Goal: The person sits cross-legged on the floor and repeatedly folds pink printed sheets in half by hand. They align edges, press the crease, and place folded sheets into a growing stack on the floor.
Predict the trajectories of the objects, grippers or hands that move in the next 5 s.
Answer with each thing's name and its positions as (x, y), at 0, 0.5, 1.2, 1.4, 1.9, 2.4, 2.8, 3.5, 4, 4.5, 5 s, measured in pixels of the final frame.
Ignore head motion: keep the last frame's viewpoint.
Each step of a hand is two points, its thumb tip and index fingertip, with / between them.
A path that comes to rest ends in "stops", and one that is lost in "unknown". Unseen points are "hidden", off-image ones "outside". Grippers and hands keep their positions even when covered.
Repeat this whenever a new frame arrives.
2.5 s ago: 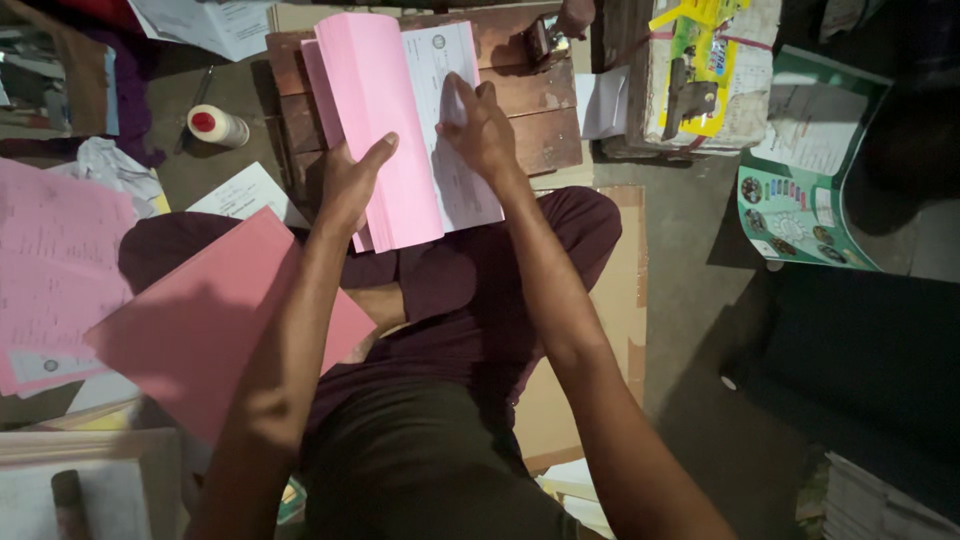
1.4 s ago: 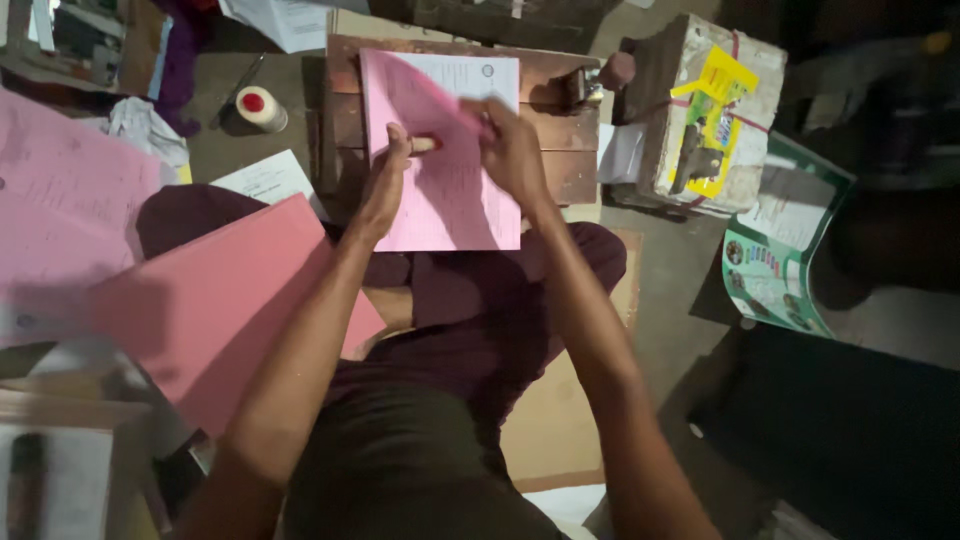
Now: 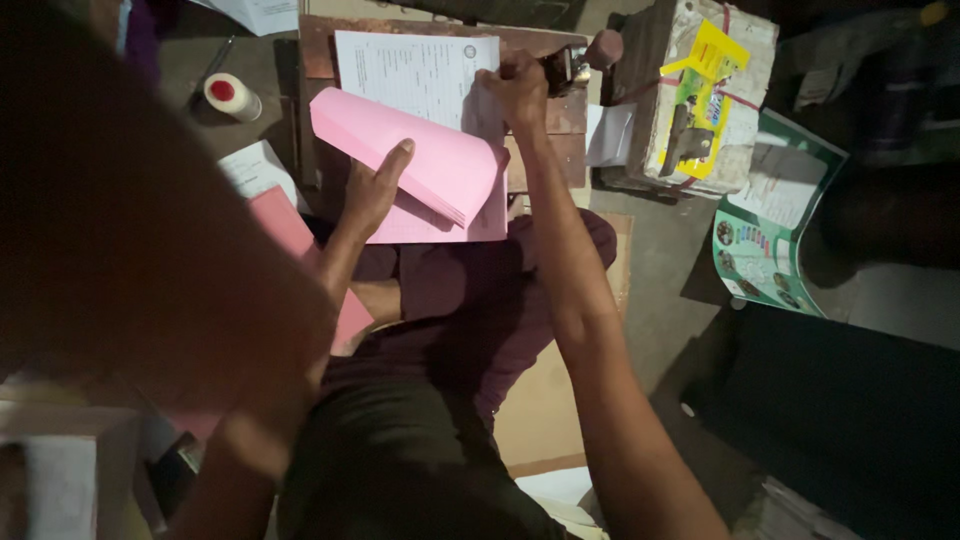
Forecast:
stack of pink and white printed sheets: (417, 154) (419, 154) (418, 141) (421, 146) (424, 150) (421, 147) (416, 149) (337, 268) (330, 268) (332, 270) (224, 255)
left hand: (410, 144)/(409, 144) (413, 150)/(414, 147) (413, 138)/(408, 133) (413, 137)/(406, 132) (413, 143)/(408, 138) (411, 141)/(404, 135) (401, 138)/(405, 136) (314, 279)/(332, 258) (304, 266)/(322, 261) (303, 252)/(310, 237) (200, 289)/(206, 254)
right hand: (485, 72)/(502, 68) (476, 65)/(479, 62) (495, 77)/(498, 78) (485, 67)/(496, 65) (490, 77)/(494, 65) (497, 122)/(495, 104) (497, 109)/(513, 93) (500, 118)/(514, 103) (506, 93)/(521, 79) (515, 99)/(529, 84) (423, 231)/(419, 180)

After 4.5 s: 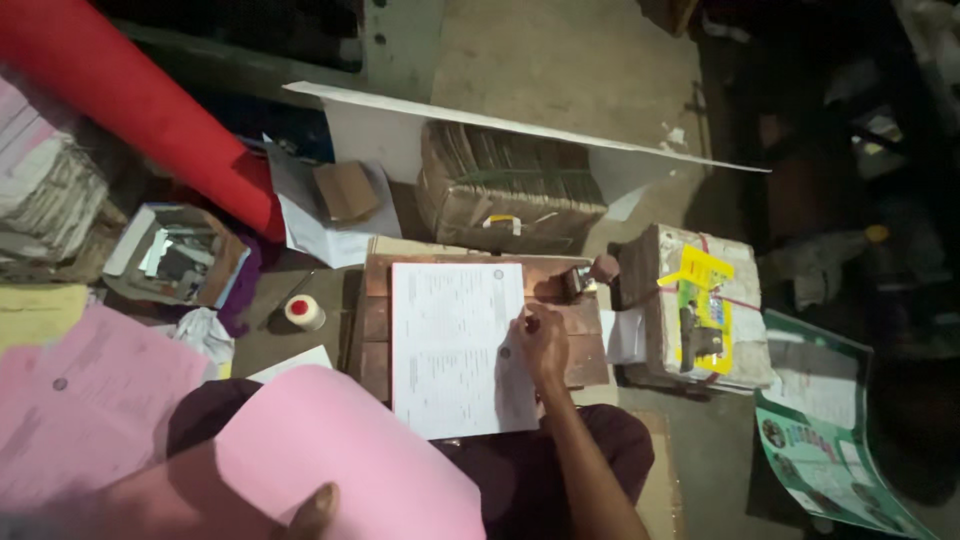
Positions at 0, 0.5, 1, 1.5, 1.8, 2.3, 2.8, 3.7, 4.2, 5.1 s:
stack of pink and white printed sheets: (353, 468) (267, 452) (243, 463) (252, 458) (255, 460) (374, 356) (442, 323) (468, 331) (476, 329) (479, 329)
left hand: (330, 451)/(338, 436) (241, 484)/(251, 452) (203, 478)/(213, 440) (209, 492)/(220, 454) (223, 478)/(234, 444) (373, 338)/(379, 329) (458, 322)/(451, 315) (421, 380)/(401, 354) (430, 387)/(419, 352) (409, 332)/(417, 307)
right hand: (518, 316)/(528, 304) (438, 430)/(437, 383) (435, 437)/(435, 393) (435, 433)/(437, 398) (448, 423)/(430, 395) (476, 378)/(464, 358) (493, 352)/(495, 339) (514, 331)/(535, 303) (442, 339)/(452, 326) (466, 326)/(474, 345)

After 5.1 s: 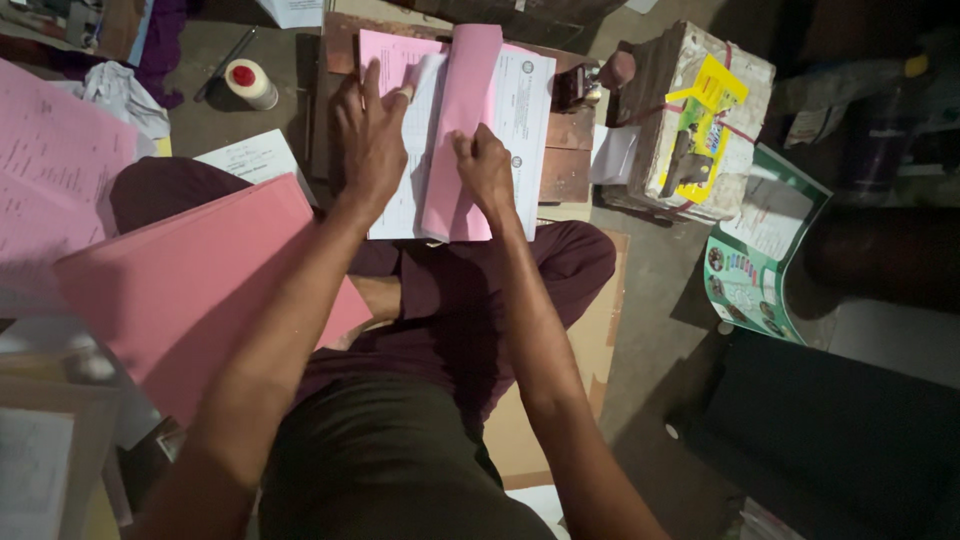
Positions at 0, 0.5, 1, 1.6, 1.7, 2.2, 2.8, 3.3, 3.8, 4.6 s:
stack of pink and white printed sheets: (473, 138) (478, 138) (476, 131) (473, 132) (474, 132) (458, 129) (468, 140) (468, 138) (458, 146) (402, 149)
left hand: (385, 131)/(396, 99) (378, 72)/(365, 34) (394, 91)/(375, 58) (417, 135)/(403, 86) (408, 129)/(390, 85) (409, 200)/(346, 186) (417, 218)/(369, 183) (397, 216)/(351, 201) (399, 224)/(359, 207) (364, 190)/(326, 149)
right hand: (457, 132)/(464, 157) (459, 135)/(468, 158) (460, 132)/(468, 157) (458, 133)/(468, 148) (463, 133)/(471, 129) (456, 133)/(459, 122) (563, 172)/(545, 176) (530, 190)/(535, 177) (525, 193)/(527, 179) (463, 217)/(444, 204)

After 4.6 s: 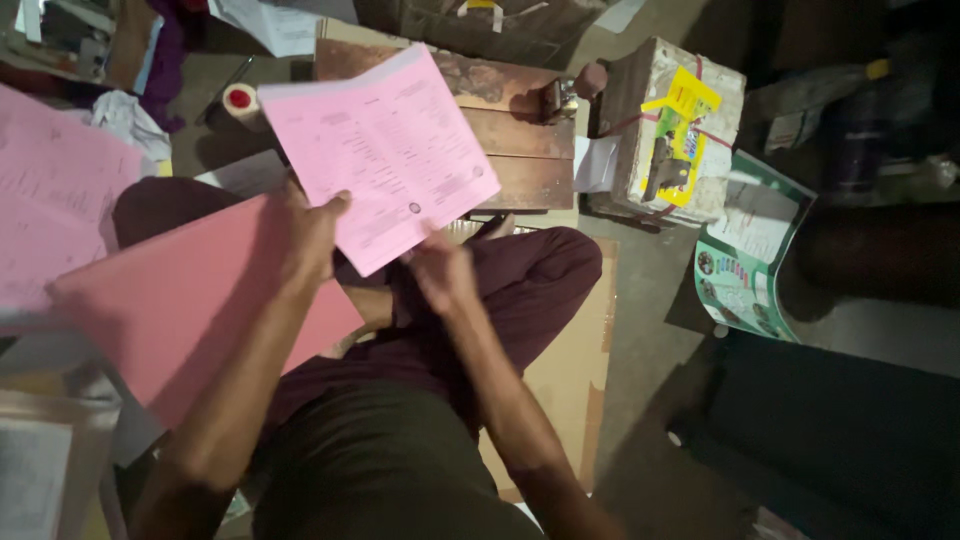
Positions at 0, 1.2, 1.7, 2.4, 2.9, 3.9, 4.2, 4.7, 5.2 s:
stack of pink and white printed sheets: (382, 154) (422, 146) (438, 115) (461, 92) (443, 98) (475, 113) (466, 120) (426, 147) (452, 115)
left hand: (347, 193)/(311, 157) (371, 151)/(358, 146) (379, 161)/(359, 112) (372, 148)/(370, 138) (376, 127)/(366, 133) (423, 136)/(412, 57) (407, 110)/(397, 54) (397, 193)/(363, 169) (392, 171)/(394, 170)
right hand: (443, 218)/(426, 208) (487, 165)/(489, 166) (495, 182)/(515, 157) (523, 177)/(517, 173) (518, 150)/(511, 142) (523, 148)/(552, 68) (538, 124)/(577, 90) (444, 187)/(478, 174) (488, 190)/(492, 174)

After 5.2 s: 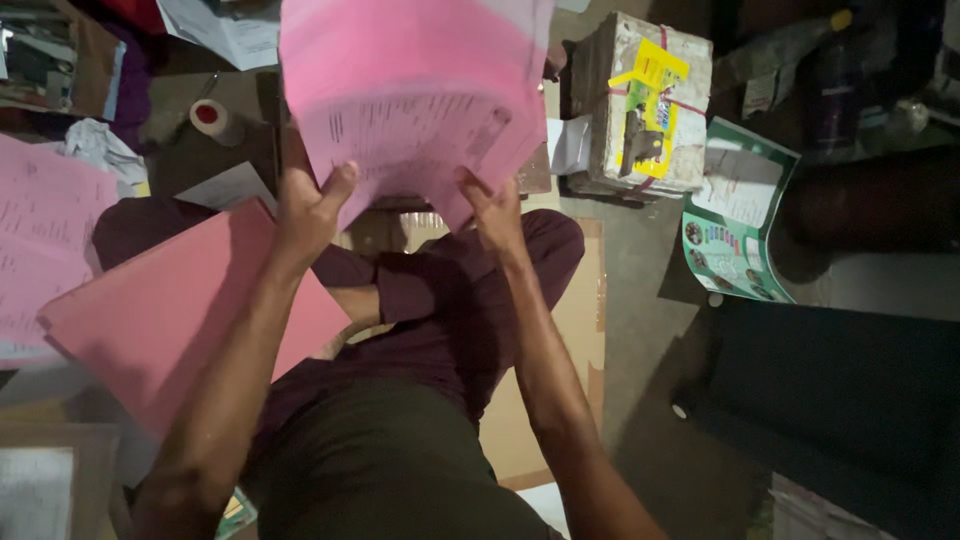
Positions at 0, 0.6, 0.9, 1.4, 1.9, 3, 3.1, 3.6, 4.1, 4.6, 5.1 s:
stack of pink and white printed sheets: (413, 105) (412, 107) (404, 115) (410, 140) (390, 146) (415, 126) (419, 124) (399, 168) (416, 110) (394, 120) (426, 148)
left hand: (357, 168)/(361, 167) (356, 121)/(337, 54) (354, 128)/(282, 42) (326, 132)/(213, 103) (342, 155)/(338, 146) (381, 137)/(368, 44) (365, 142)/(353, 98) (351, 196)/(326, 177) (353, 105)/(300, 52) (345, 136)/(317, 97) (282, 125)/(318, 107)
right hand: (457, 177)/(462, 161) (475, 131)/(489, 86) (464, 136)/(501, 55) (467, 125)/(473, 95) (455, 171)/(460, 153) (475, 135)/(473, 66) (485, 130)/(474, 76) (438, 191)/(447, 173) (472, 141)/(474, 128) (420, 110)/(445, 67) (514, 164)/(492, 153)

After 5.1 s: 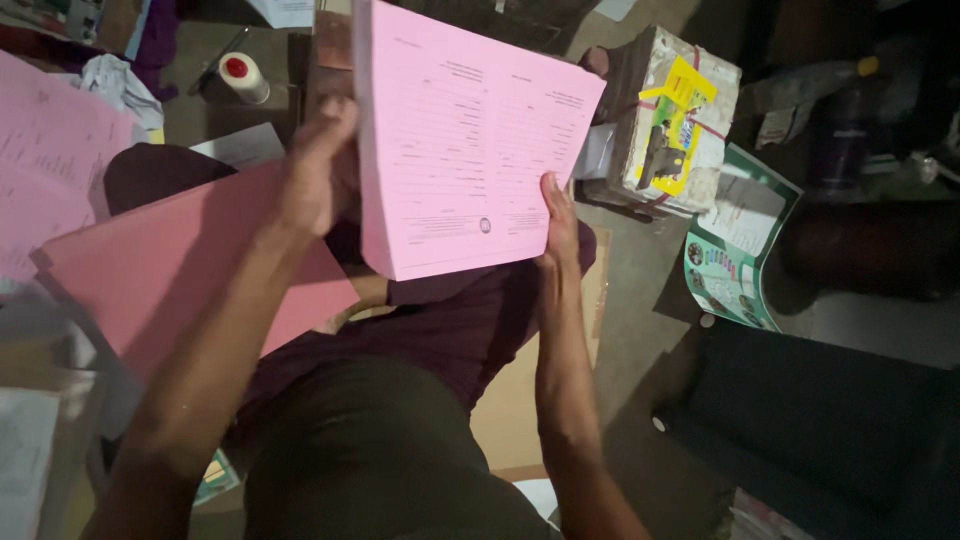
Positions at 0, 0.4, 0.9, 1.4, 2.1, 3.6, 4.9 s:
stack of pink and white printed sheets: (468, 147) (462, 123) (454, 122) (477, 146) (456, 131) (434, 136) (425, 136)
left hand: (338, 108)/(370, 93) (385, 126)/(382, 104) (377, 116)/(341, 68) (410, 150)/(406, 82) (388, 149)/(383, 125) (363, 150)/(342, 101) (442, 209)/(441, 165)
right hand: (549, 173)/(527, 159) (544, 167)/(545, 152) (529, 160)/(544, 143) (522, 176)/(522, 166) (490, 178)/(511, 149) (478, 148)/(493, 131) (468, 146)/(469, 143)

